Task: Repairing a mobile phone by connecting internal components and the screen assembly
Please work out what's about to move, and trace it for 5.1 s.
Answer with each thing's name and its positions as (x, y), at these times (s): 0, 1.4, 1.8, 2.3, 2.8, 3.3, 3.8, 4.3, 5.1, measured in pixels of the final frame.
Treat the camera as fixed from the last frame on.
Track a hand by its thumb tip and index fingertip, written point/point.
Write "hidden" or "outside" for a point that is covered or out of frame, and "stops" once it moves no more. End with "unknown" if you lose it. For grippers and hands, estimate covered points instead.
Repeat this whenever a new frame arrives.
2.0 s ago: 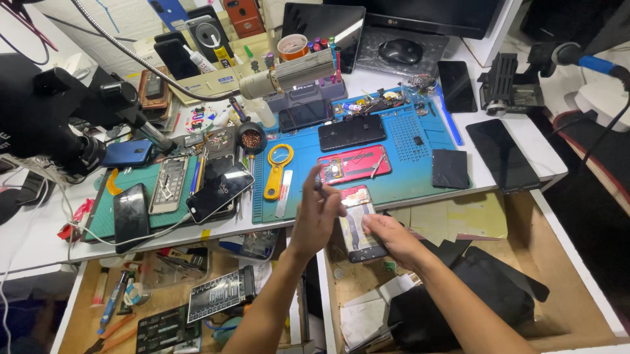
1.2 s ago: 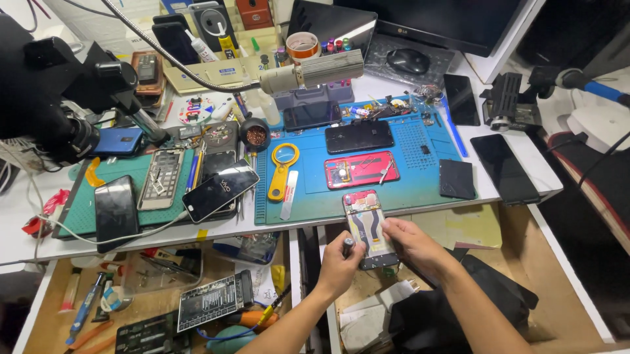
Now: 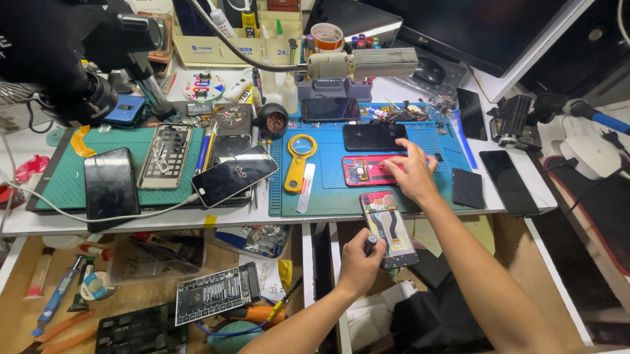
silver precision screwdriver: (370, 244) (336, 197) (343, 183) (386, 178) (392, 177) hidden hidden hidden (378, 192)
small red motherboard cover: (377, 198) (387, 197) (391, 195) (394, 196) (396, 196) (395, 197) (389, 198) (391, 197) (394, 198)
left hand: (382, 240)/(372, 253) (334, 195)/(336, 187) (345, 176)/(340, 162) (392, 174)/(386, 164) (397, 175)/(392, 164) (400, 169)/(386, 165) (398, 165)/(389, 163) (392, 169)/(396, 163) (372, 197)/(373, 190)
right hand: (385, 163)/(382, 167) (412, 214)/(383, 212) (415, 211)/(384, 212) (415, 208)/(383, 210) (414, 209)/(385, 210) (416, 209)/(385, 210) (410, 211)/(380, 212) stops

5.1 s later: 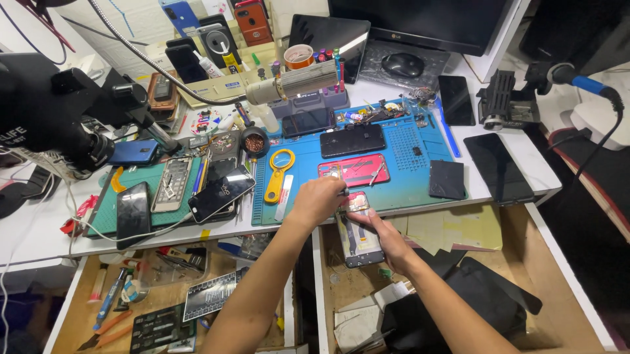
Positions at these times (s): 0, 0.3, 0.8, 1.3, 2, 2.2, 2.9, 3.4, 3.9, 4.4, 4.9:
silver precision screwdriver: (344, 194) (349, 193) (353, 198) (345, 176) (310, 155) (305, 162) (291, 183) stops
small red motherboard cover: (355, 198) (357, 197) (355, 198) (352, 198) (350, 198) (349, 197) (353, 196) (350, 195) (348, 194) (346, 191) (344, 188)
left hand: (342, 199)/(342, 192) (343, 198)/(341, 194) (345, 193)/(346, 193) (340, 182)/(339, 175) (307, 171)/(310, 150) (291, 192)/(298, 170) (336, 205)/(346, 188) (342, 200)/(352, 190) (337, 200)/(345, 199) (336, 192)/(347, 194) (332, 187)/(347, 179)
right hand: (369, 210)/(348, 212) (368, 208)/(348, 212) (369, 209)/(348, 213) (369, 210)/(347, 214) (370, 212)/(348, 215) (360, 226)/(344, 223) (362, 237)/(348, 229) stops

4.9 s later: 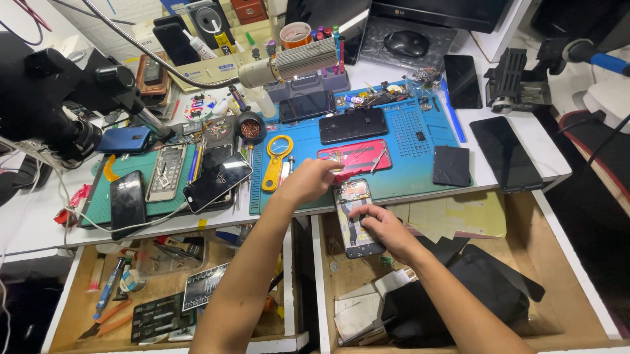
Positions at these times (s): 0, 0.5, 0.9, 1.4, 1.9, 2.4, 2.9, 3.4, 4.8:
opened phone with exposed flex cables: (358, 219) (359, 219) (362, 212) (350, 223) (349, 227) (351, 228) (350, 229) (348, 229) (386, 197)
small red motherboard cover: (344, 177) (314, 170) (312, 195) stops
left hand: (331, 176)/(346, 167) (300, 179)/(307, 159) (300, 203)/(305, 184) (321, 201)/(324, 190) (324, 203)/(325, 193) (323, 206)/(325, 197) (323, 207)/(324, 196) (324, 209)/(325, 199) (310, 204)/(303, 198)
right hand: (362, 226)/(349, 218) (362, 225)/(348, 219) (368, 221)/(356, 219) (360, 236)/(349, 236) (360, 237)/(349, 237) (360, 241)/(349, 241) (361, 243)/(351, 244) (358, 240)/(347, 241) (390, 206)/(381, 206)

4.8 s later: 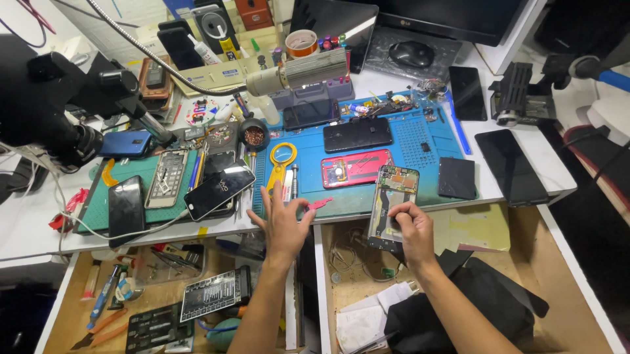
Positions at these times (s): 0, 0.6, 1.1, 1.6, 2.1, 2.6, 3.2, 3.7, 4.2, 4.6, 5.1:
opened phone with exposed flex cables: (392, 207) (400, 204) (396, 209) (383, 216) (374, 211) (371, 211) (369, 210) (369, 210) (381, 220) (383, 223) (366, 241)
small red motherboard cover: (318, 204) (324, 172) hidden hidden hidden hidden hidden hidden hidden hidden hidden
left hand: (314, 212)/(307, 206) (320, 172)/(319, 172) (318, 158)/(320, 151) (355, 223)/(366, 234) (356, 229)/(366, 229) (358, 231)/(363, 235) (353, 226)/(362, 231) (347, 222)/(361, 228) (352, 230)/(363, 234) (354, 223)/(351, 247) (357, 258)/(350, 277)
right hand: (396, 217)/(387, 216) (401, 216)/(392, 215) (401, 219)/(391, 220) (387, 224)/(377, 225) (393, 209)/(377, 192) (385, 206)/(365, 216) (382, 204)/(366, 226) (391, 214)/(382, 235) (406, 204)/(364, 201) (407, 204)/(366, 203) (382, 225)/(376, 259)

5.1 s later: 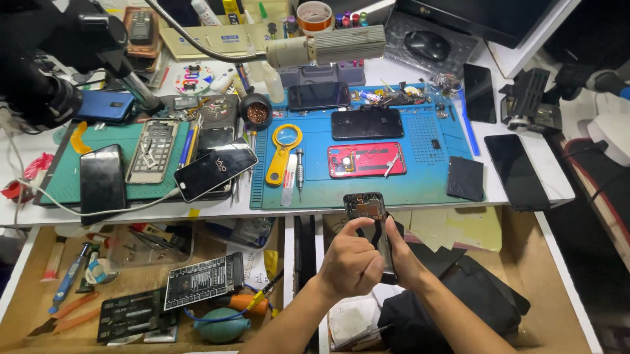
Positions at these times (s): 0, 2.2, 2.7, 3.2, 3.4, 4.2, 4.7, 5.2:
opened phone with exposed flex cables: (372, 234) (405, 215) (392, 198) (407, 199) (410, 197) (402, 198) (399, 201) (392, 194)
left hand: (377, 254)/(365, 273) (396, 250)/(376, 200) (394, 240)/(358, 189) (394, 261)/(372, 202) (379, 246)/(365, 197) (372, 220)/(384, 212) (373, 220)/(384, 215) (363, 216)/(367, 209)

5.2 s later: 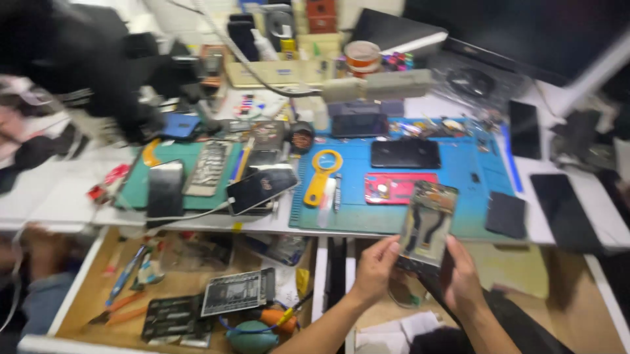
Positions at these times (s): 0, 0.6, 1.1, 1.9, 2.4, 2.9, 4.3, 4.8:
opened phone with exposed flex cables: (427, 226) (424, 233) (430, 232) (428, 231) (427, 231) (427, 231) (446, 259) (416, 275)
left hand: (397, 245)/(401, 238) (398, 248)/(410, 243) (402, 251)/(414, 240) (401, 255)/(415, 238) (400, 253)/(415, 237) (402, 253)/(412, 238) (414, 262)/(400, 286) (412, 293)/(400, 306)
right hand: (448, 237)/(429, 230) (447, 241)/(424, 238) (451, 242)/(435, 236) (449, 237)/(431, 236) (447, 247)/(447, 239) (441, 256)/(445, 239) (482, 241)/(424, 244) (438, 255)/(389, 269)

